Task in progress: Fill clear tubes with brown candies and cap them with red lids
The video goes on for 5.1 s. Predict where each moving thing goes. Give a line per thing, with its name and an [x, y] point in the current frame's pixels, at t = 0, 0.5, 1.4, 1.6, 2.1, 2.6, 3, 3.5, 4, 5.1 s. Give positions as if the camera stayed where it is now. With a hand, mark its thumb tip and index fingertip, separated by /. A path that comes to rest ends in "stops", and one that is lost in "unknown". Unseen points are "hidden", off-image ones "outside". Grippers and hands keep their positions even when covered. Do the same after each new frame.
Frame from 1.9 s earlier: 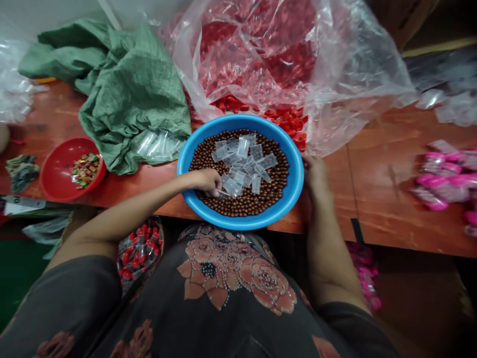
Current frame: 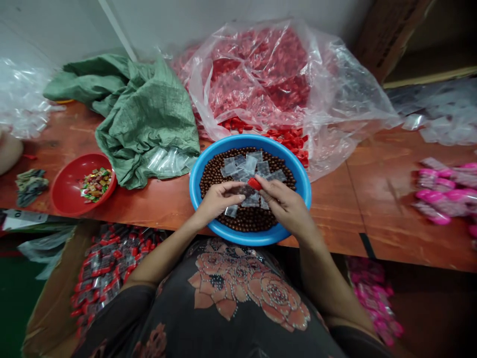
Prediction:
clear plastic tube: [245, 191] [245, 190] [243, 203] [244, 206] [239, 205] [245, 202] [243, 208] [224, 202] [167, 196] [167, 196]
red lid: [255, 184] [254, 182] [246, 190] [246, 194] [254, 197] [250, 191] [246, 197] [227, 190] [167, 188] [167, 188]
left hand: [247, 199]/[249, 184] [245, 199]/[247, 184] [235, 175]/[255, 184] [244, 181]/[255, 181] [248, 187]/[259, 196] [250, 193]/[251, 182] [244, 181]/[251, 178] [219, 177]/[223, 177] unknown
right hand: [262, 193]/[253, 175] [263, 193]/[253, 174] [240, 213]/[243, 185] [240, 213]/[243, 188] [259, 207]/[258, 185] [242, 210]/[246, 183] [235, 216]/[242, 190] [242, 216]/[250, 180] [318, 167]/[316, 168] unknown

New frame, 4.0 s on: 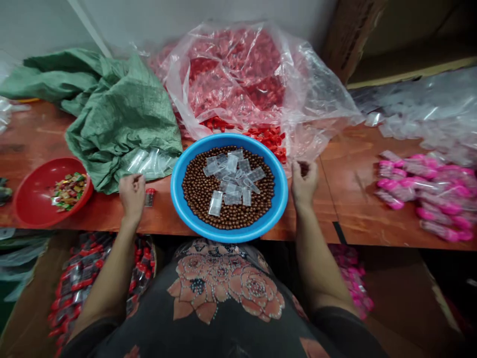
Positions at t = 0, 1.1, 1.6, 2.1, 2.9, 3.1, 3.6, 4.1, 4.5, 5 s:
clear plastic tube: hidden [208, 201] [221, 207] [236, 205] [223, 185] [224, 184] [228, 194] [228, 194] [224, 194] [222, 192]
red lid: hidden hidden hidden hidden [261, 169] [247, 170] [231, 178] [231, 179] [225, 183] [227, 183]

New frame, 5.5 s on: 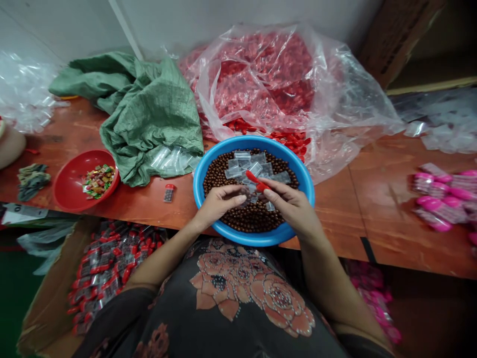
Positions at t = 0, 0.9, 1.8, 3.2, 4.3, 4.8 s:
clear plastic tube: [250, 193] [250, 204] [243, 211] [162, 192] stops
red lid: [256, 182] [249, 189] [244, 199] [163, 184] stops
clear plastic tube: hidden hidden hidden [277, 193] [273, 196] [255, 196]
red lid: hidden hidden hidden [311, 157] [307, 187] [266, 189]
left hand: [248, 198]/[250, 188] [244, 186]/[255, 192] [244, 186]/[252, 189] [285, 206]/[282, 193] [271, 204]/[275, 196] [258, 201]/[262, 192]
right hand: [262, 192]/[257, 178] [243, 208]/[249, 187] [239, 216]/[242, 190] [303, 157]/[307, 148] [313, 196]/[316, 185] [271, 197]/[266, 184]

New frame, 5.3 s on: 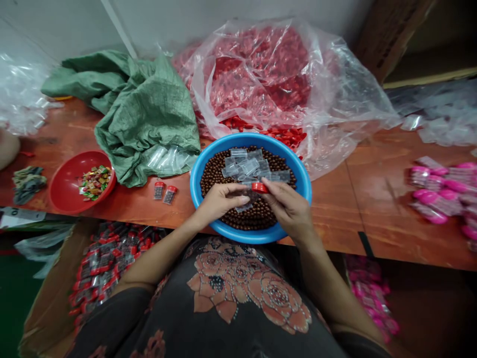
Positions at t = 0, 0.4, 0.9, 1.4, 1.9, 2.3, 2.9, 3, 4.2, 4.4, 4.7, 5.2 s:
clear plastic tube: [250, 194] [250, 195] [249, 200] [248, 202] [243, 205] [240, 211] [242, 202] [242, 204] [181, 178] [171, 174] [157, 192] [157, 192]
red lid: [259, 187] [255, 187] [254, 192] [253, 193] [245, 193] [242, 201] [243, 191] [244, 193] hidden hidden [159, 184] [159, 184]
left hand: [251, 200]/[253, 189] [251, 200]/[254, 188] [249, 201]/[251, 193] [247, 200]/[247, 194] [241, 190]/[243, 189] [243, 186]/[258, 187] [253, 197]/[252, 183] [245, 192]/[248, 182] [180, 182]/[178, 184] [184, 170]/[185, 170] [246, 204]/[246, 199] [248, 208]/[246, 205]
right hand: [265, 196]/[261, 178] [264, 199]/[258, 184] [265, 203]/[260, 191] [249, 213]/[256, 191] [238, 211]/[246, 192] [238, 220]/[242, 196] [238, 220]/[244, 182] [239, 214]/[242, 183] [325, 161]/[330, 151] [312, 158]/[307, 157] [291, 155]/[295, 149] [299, 156]/[309, 147]

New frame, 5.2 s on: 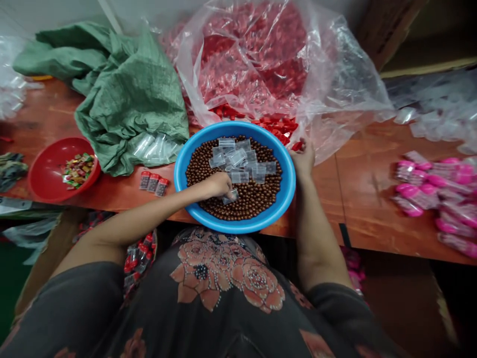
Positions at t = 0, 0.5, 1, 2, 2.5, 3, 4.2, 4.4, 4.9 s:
clear plastic tube: [230, 196] [248, 189] [255, 184] [222, 177] [222, 181] [222, 183] [219, 194] [218, 197] [215, 193]
red lid: [300, 145] [321, 165] [314, 177] [256, 163] [228, 172] [227, 176] [222, 180] [221, 184] [223, 187]
left hand: [233, 199]/[231, 196] [248, 196]/[249, 192] [253, 192]/[252, 184] [224, 185]/[228, 173] [222, 186]/[231, 171] [220, 188]/[229, 172] [216, 167]/[232, 172] [220, 172]/[236, 173] [228, 190]/[236, 172]
right hand: [288, 148]/[299, 138] [328, 168]/[340, 169] [313, 181]/[315, 173] [254, 160]/[262, 157] [234, 183]/[226, 166] [236, 186]/[227, 173] [217, 202]/[218, 174] [215, 205]/[216, 179] [225, 214]/[228, 178]

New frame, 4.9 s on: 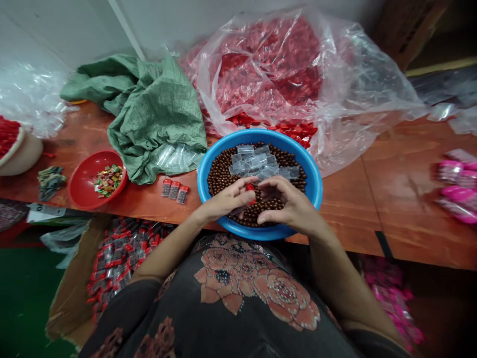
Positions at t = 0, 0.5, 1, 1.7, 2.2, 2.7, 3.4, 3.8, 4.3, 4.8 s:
clear plastic tube: [243, 199] [236, 198] [233, 206] [246, 208] [244, 210] hidden hidden hidden hidden hidden
red lid: [250, 193] [242, 196] [243, 204] [248, 198] [245, 199] hidden hidden hidden hidden hidden
clear plastic tube: hidden hidden hidden hidden hidden hidden [265, 186] [250, 174] [244, 201] [241, 194]
left hand: [258, 195]/[261, 178] [247, 215]/[247, 171] [241, 218]/[243, 176] [246, 185]/[253, 184] [237, 186]/[242, 182] [185, 172]/[185, 172] [262, 192]/[263, 184] [249, 177]/[249, 174] [247, 203]/[250, 194] [241, 201]/[247, 195]
right hand: [254, 220]/[255, 184] [246, 216]/[242, 187] [240, 218]/[243, 198] [233, 215]/[247, 196] [233, 217]/[243, 193] unknown

